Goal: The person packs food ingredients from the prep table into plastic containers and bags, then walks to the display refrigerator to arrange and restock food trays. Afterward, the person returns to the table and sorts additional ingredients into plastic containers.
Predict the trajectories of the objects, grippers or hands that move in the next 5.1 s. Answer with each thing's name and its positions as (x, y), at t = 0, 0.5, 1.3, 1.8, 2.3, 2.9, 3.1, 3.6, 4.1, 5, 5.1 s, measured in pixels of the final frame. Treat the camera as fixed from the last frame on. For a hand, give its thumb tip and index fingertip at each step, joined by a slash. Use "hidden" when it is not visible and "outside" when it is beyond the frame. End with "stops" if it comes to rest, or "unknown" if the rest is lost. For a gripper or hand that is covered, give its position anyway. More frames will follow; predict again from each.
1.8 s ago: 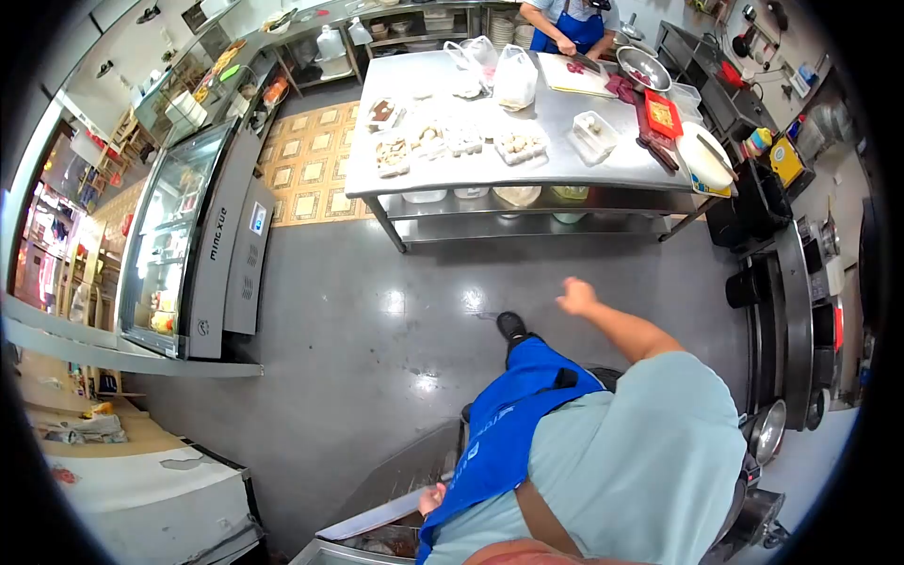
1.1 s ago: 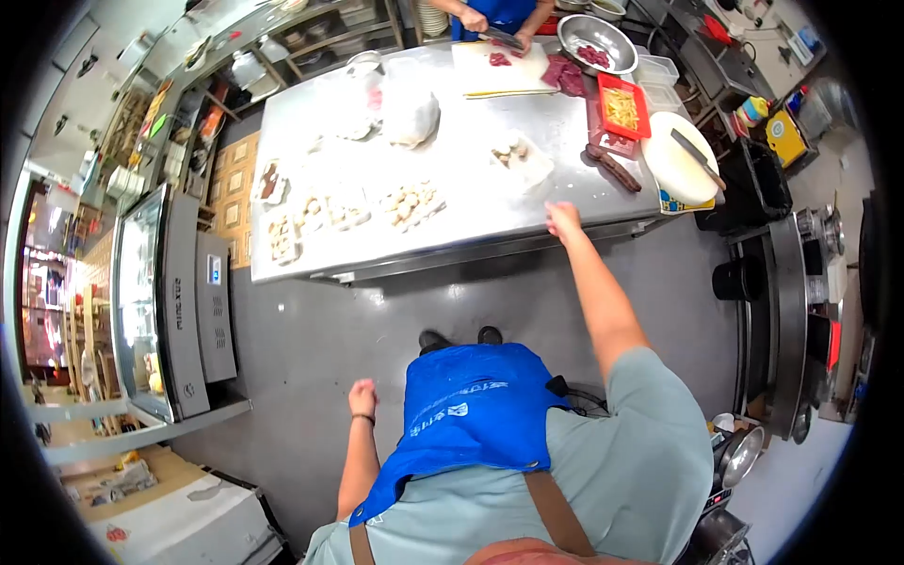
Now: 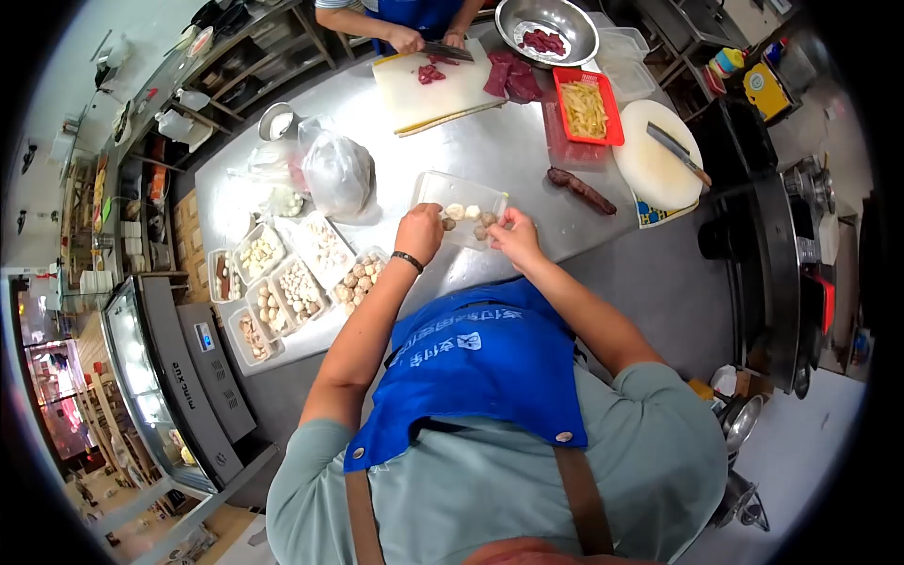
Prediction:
clear plastic container with large white and brown balls: (460, 210) (429, 226) (403, 237) (430, 237) (441, 225) (420, 248) (411, 254) (417, 251) (409, 248) (393, 229) (395, 227)
left hand: (439, 223)/(439, 210) (446, 227)/(423, 215) (421, 240)/(407, 234) (361, 250)/(357, 240) (321, 313)/(319, 301) (327, 292)/(329, 291) (325, 295)/(322, 290) (312, 293)/(312, 286) (319, 299)/(317, 292) (422, 252)/(415, 229) (425, 256)/(419, 231)
right hand: (489, 229)/(498, 230) (465, 240)/(472, 238) (442, 247)/(450, 246) (469, 241)/(480, 237) (485, 233)/(484, 226) (460, 252)/(462, 248) (454, 256)/(456, 251) (458, 256)/(459, 250) (447, 251)/(458, 249) (434, 252)/(442, 247) (435, 251)/(442, 246)

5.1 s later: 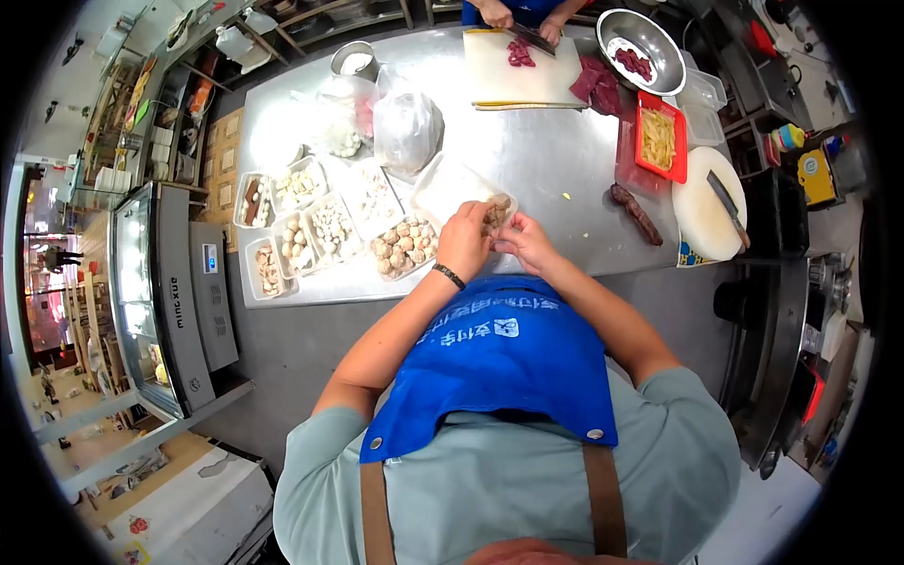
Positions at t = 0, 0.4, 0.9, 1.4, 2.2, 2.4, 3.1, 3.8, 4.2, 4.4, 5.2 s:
clear plastic container with large white and brown balls: (463, 195) (456, 190) (473, 199) (477, 205) (475, 202) (481, 201) (490, 219) (474, 228) (455, 219) (457, 210) (457, 210)
stainless steel freezer door: hidden hidden hidden hidden hidden hidden hidden hidden (370, 512) (370, 512) (354, 523)
left hand: (488, 232)/(490, 206) (474, 225)/(478, 208) (338, 240)/(333, 225) (339, 237)/(333, 223) (393, 194)/(392, 191) (340, 214)/(336, 213) (357, 216)/(342, 208) (442, 270)/(439, 263) (434, 450)/(431, 451) (446, 486)/(446, 488) (392, 510)/(388, 510)
right hand: (495, 230)/(504, 227) (496, 227)/(499, 223) (511, 230)/(508, 214) (512, 237)/(510, 223) (507, 233)/(505, 220) (513, 235)/(510, 217) (522, 243)/(520, 233) (507, 223)/(509, 217) (489, 200)/(487, 200) (499, 189)/(496, 197) (361, 465)/(359, 457)

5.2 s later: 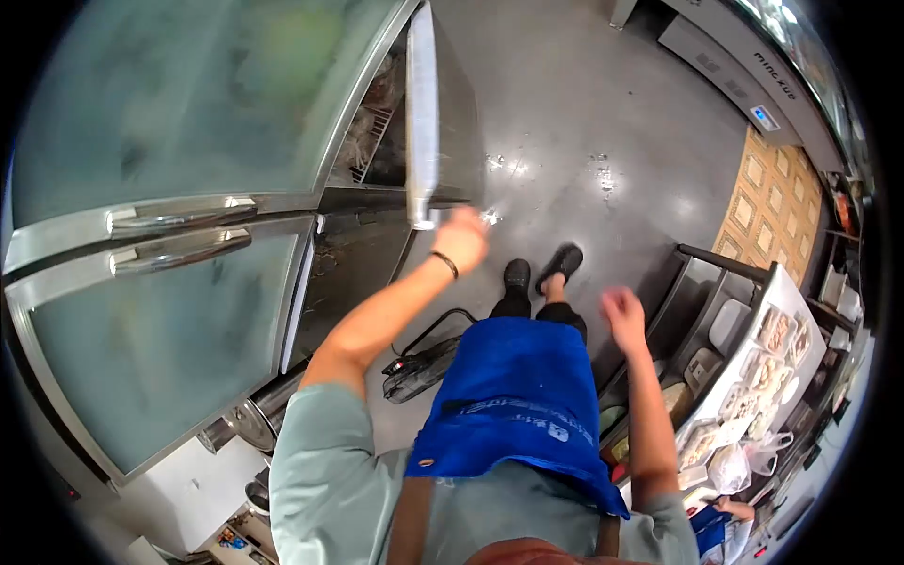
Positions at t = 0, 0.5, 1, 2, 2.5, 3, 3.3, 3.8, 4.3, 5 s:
stainless steel freezer door: (435, 120) (521, 68) (534, 62) (552, 96) stops
clear plastic bag of small white balls: hidden (377, 64) (374, 63) (662, 404) (663, 517) (658, 537) (669, 523) (671, 516) (671, 495) (674, 508)
left hand: (465, 239)/(464, 226) (372, 137)/(365, 136) (370, 55)/(358, 64) (685, 378)/(681, 379) (687, 530)/(704, 512) (646, 539)/(666, 531) (651, 534)/(665, 529) (668, 518)/(672, 510) (686, 489)/(675, 496) (687, 505)/(679, 512)
right hand: (610, 310)/(616, 307) (548, 83)/(570, 59) (581, 61)/(585, 32) (655, 418)/(681, 405) (661, 532)/(670, 522) (647, 550)/(665, 539) (667, 526)/(666, 524) (678, 522)/(679, 515) (692, 497)/(676, 504) (686, 507)/(686, 501)

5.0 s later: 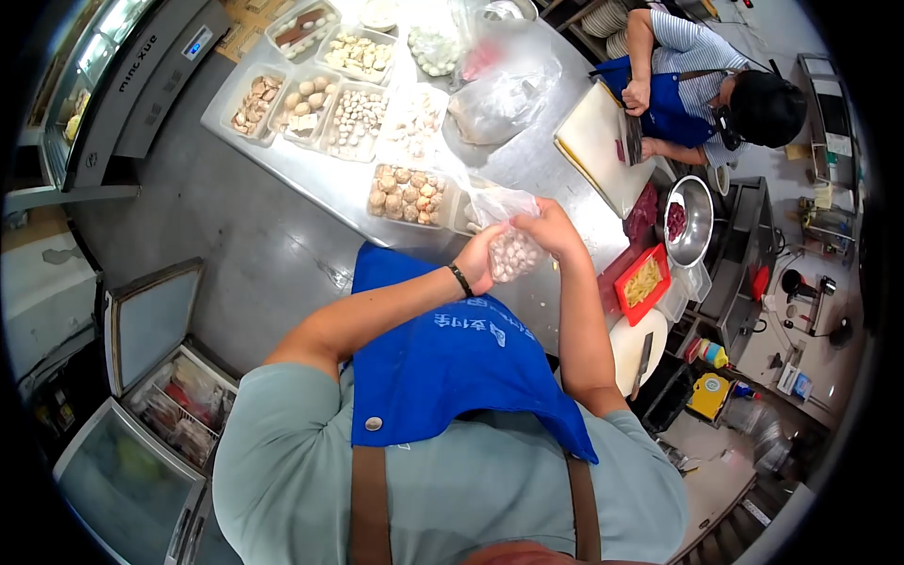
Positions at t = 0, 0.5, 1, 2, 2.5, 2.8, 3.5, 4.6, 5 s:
clear plastic bag of small white balls: (510, 243) (507, 237) (505, 235) (515, 238) (515, 243) (513, 239) (546, 265) (287, 507) (240, 477)
left hand: (504, 221)/(527, 228) (498, 222)/(520, 228) (502, 227)/(513, 232) (501, 232)/(522, 240) (513, 245)/(519, 240) (516, 258)/(512, 248) (522, 276)/(523, 266) (293, 515)/(291, 514) (249, 482)/(202, 459)
right hand: (513, 219)/(509, 212) (516, 204)/(508, 200) (505, 227)/(504, 211) (539, 196)/(538, 211) (529, 226)/(524, 220) (534, 252)/(532, 244) (563, 266)/(564, 257) (296, 490)/(284, 499) (246, 468)/(237, 475)

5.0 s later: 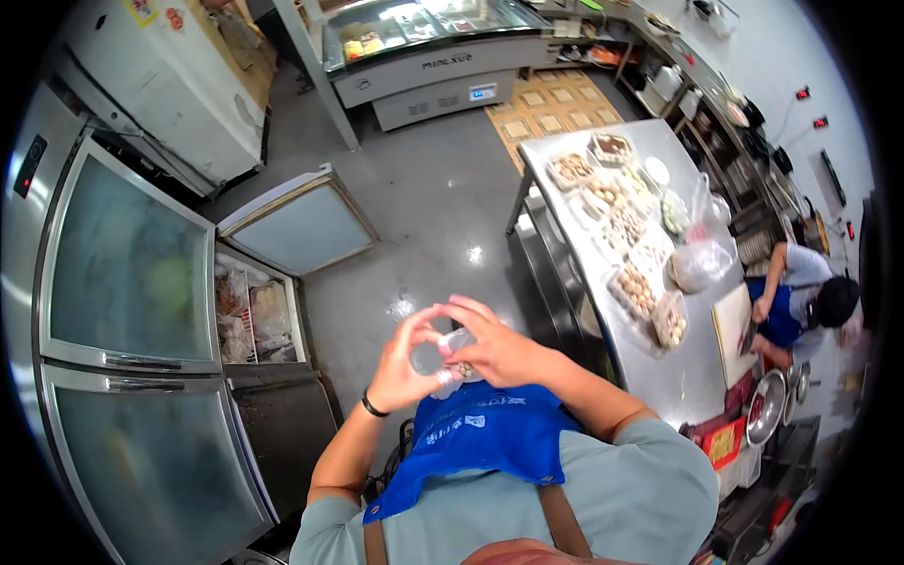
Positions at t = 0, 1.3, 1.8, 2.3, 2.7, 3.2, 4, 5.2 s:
clear plastic container with large white and brown balls: (670, 319) (670, 319) (670, 319) (670, 319) (670, 319) (670, 319) hidden (688, 320)
clear plastic container for small white balls: (621, 229) (621, 229) (621, 229) (621, 229) (624, 229) (663, 251) (706, 313) (720, 372)
stainless steel freezer door: (299, 223) (299, 223) (295, 236) (258, 260) hidden hidden hidden hidden
left hand: (461, 374)/(440, 311) (235, 301)/(227, 306) (315, 183)/(308, 177) (343, 218)/(329, 220) (462, 227)/(455, 224) (655, 198)/(659, 197) (706, 281)/(701, 307) (672, 299)/(675, 296)
right hand: (468, 360)/(456, 358) (388, 215)/(396, 207) (431, 243)/(447, 243) (597, 277)/(592, 285) (623, 236)/(618, 243) (656, 272)/(655, 276) (698, 331)/(702, 340) (716, 393)/(715, 397)

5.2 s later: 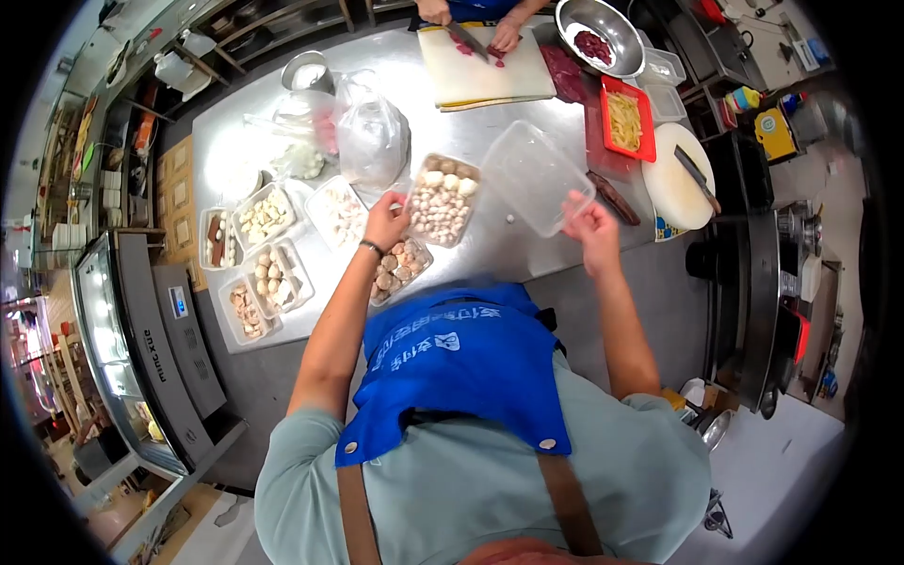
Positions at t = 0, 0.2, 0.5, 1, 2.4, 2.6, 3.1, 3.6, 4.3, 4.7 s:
clear plastic container with large white and brown balls: (442, 199) (388, 219) (316, 307) (333, 309) (304, 420) (314, 411) (307, 415) (272, 434) (241, 453) (188, 450)
clear plastic container for small white balls: (538, 177) (566, 163) (548, 154) (548, 154) (548, 154) (548, 154) (548, 154) (548, 154) hidden hidden
clear plastic container of light brown meatballs: (400, 268) (400, 268) (400, 268) (400, 268) (400, 268) (400, 268) (400, 268) (400, 268) (442, 245) (191, 263)
small white fish ball: (510, 219) (510, 219) (509, 217) (351, 298) hidden hidden hidden hidden hidden hidden
left hand: (408, 214)/(404, 207) (364, 248)/(358, 242) (315, 340)/(305, 337) (334, 341)/(325, 338) (313, 436)/(307, 435) (322, 424)/(316, 424) (318, 430)/(312, 432) (283, 458)/(277, 455) (258, 467)/(255, 469) (204, 460)/(202, 462)
right hand: (567, 216)/(571, 214) (587, 183)/(582, 186) (521, 209)/(533, 206) (374, 297)/(373, 289) (376, 334)/(376, 325) (363, 321)/(358, 312) (312, 384)/(310, 383) (369, 335)/(375, 331) (446, 255)/(450, 254) (201, 278)/(205, 272)

